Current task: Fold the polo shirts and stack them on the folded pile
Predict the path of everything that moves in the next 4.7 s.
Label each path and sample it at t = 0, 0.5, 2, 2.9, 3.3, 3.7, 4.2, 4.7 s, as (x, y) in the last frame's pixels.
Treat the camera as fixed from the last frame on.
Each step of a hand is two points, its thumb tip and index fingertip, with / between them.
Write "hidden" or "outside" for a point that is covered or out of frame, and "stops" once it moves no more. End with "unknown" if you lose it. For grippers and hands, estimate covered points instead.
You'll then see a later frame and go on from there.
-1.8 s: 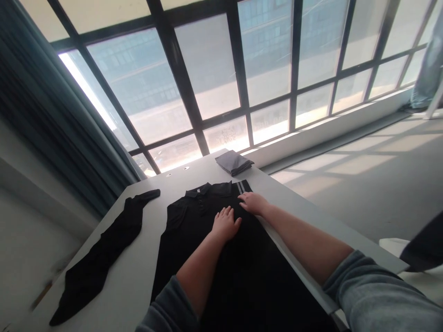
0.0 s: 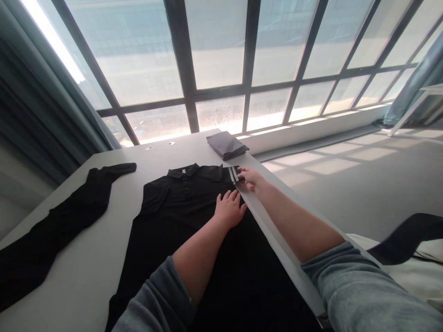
left hand: (246, 204)/(242, 193) (246, 202)/(242, 192) (219, 190)/(219, 185) (225, 182)/(221, 178) (217, 180)/(212, 175) (203, 193)/(198, 183) (179, 236)/(181, 220) (146, 310)/(152, 278)
right hand: (238, 175)/(237, 168) (233, 172)/(229, 168) (225, 187)/(222, 185) (234, 189)/(236, 190) (233, 190)/(235, 189) (233, 189)/(234, 189) (220, 192)/(218, 182) (219, 199)/(215, 188)

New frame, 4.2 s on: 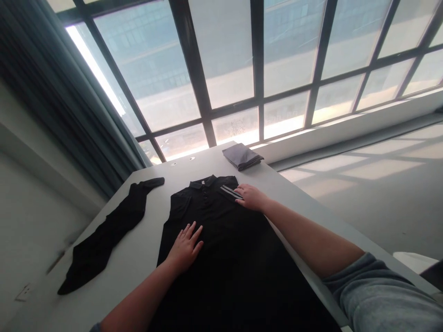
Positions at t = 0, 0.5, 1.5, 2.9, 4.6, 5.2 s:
black polo shirt with striped cuff: (220, 242) (220, 242) (220, 242) (220, 242) (221, 229) (214, 236)
left hand: (201, 241)/(202, 226) (174, 303)/(178, 276) (216, 300)/(224, 269) outside/(153, 312) unknown
right hand: (236, 201)/(235, 192) (237, 208)/(232, 197) (247, 327)/(222, 297) (251, 257)/(248, 247) (173, 202)/(175, 199) (175, 203)/(176, 198)

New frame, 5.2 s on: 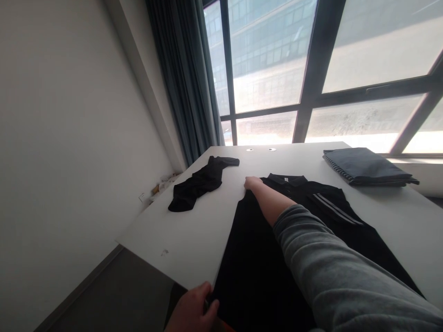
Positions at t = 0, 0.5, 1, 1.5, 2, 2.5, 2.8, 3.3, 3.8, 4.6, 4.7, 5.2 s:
black polo shirt with striped cuff: (291, 240) (292, 245) (308, 255) (307, 256) (300, 249) (297, 246) (297, 246) (302, 242) (282, 231) stops
left hand: (212, 302)/(211, 306) (215, 300)/(215, 303) (233, 329)/(241, 330) outside (259, 303)/(266, 274) (259, 308)/(266, 273) (257, 309)/(265, 272) (255, 301)/(261, 266) (243, 280)/(244, 251) (232, 280)/(239, 256) (233, 282)/(241, 259) (232, 284)/(240, 258)
right hand: (245, 186)/(247, 182) (249, 180)/(249, 181) (268, 177)/(266, 178) (276, 187)/(278, 186) (262, 185)/(264, 182) (267, 175)/(269, 173) (269, 175)/(271, 176) (265, 179)/(267, 177) (254, 177)/(256, 172) (252, 181)/(251, 175) (252, 181)/(252, 176) (256, 175)/(260, 171)

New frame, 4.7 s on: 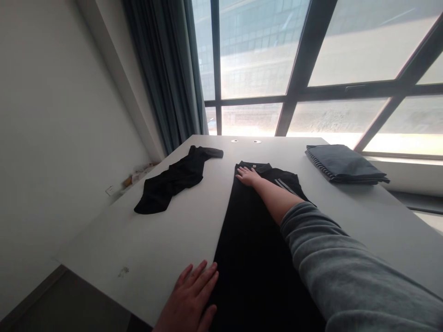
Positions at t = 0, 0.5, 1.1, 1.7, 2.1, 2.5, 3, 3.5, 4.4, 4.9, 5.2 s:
black polo shirt with striped cuff: (262, 226) (262, 226) (262, 226) (262, 226) (262, 226) (265, 232) (259, 232) (262, 232) (252, 229) (261, 232) (256, 229)
left hand: (210, 301)/(222, 273) (210, 304)/(220, 272) (213, 315)/(223, 279) (224, 305)/(227, 297) outside outside outside outside (245, 319)/outside (256, 305)/(263, 299) (249, 285)/(262, 266)
right hand: (236, 175)/(236, 169) (240, 169)/(245, 164) (308, 216)/(302, 204) (317, 217)/(308, 209) (325, 212)/(316, 207) (325, 209)/(316, 206) (302, 190)/(290, 179) (298, 180)/(288, 173) (260, 173)/(259, 167) (274, 168)/(271, 164) unknown

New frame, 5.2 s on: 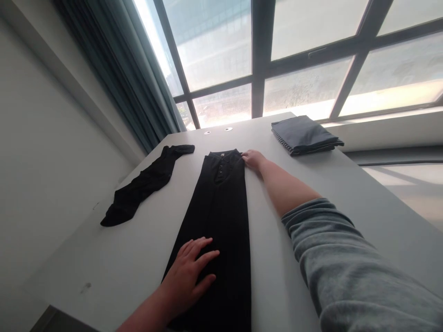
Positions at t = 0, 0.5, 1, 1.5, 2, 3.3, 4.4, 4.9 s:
black polo shirt with striped cuff: (220, 217) (219, 214) (216, 218) (216, 218) (213, 220) (214, 201) (216, 194) (217, 196)
left hand: (207, 272)/(219, 252) (207, 272)/(219, 252) (206, 275)/(216, 254) (187, 303)/(199, 287) (156, 290)/(174, 283) (182, 217)/(189, 213) (210, 213)/(210, 201) (203, 211)/(204, 199)

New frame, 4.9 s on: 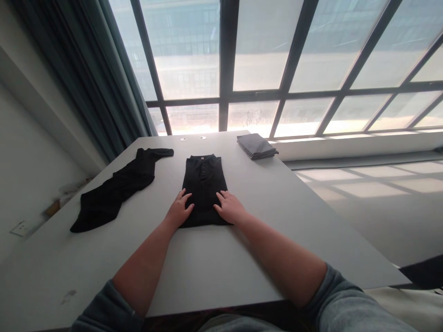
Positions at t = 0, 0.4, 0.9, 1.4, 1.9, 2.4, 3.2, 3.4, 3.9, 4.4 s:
black polo shirt with striped cuff: (204, 189) (204, 189) (204, 190) (204, 191) (210, 213) (211, 212) (212, 216) (211, 213) (212, 214) (213, 221)
left hand: (192, 203)/(192, 194) (184, 201)/(183, 193) (183, 206)/(180, 196) (183, 212)/(182, 204) (188, 245)/(187, 235) (191, 191)/(190, 184) (195, 169)/(193, 163) (192, 165)/(186, 158) (192, 184)/(193, 175) (186, 191)/(197, 187)
right hand: (214, 205)/(217, 193) (225, 198)/(225, 195) (221, 202)/(223, 197) (230, 221)/(224, 219) (248, 260)/(239, 255) (224, 196)/(224, 185) (221, 165)/(220, 160) (222, 164)/(221, 157) (227, 178)/(227, 159) (232, 185)/(225, 184)

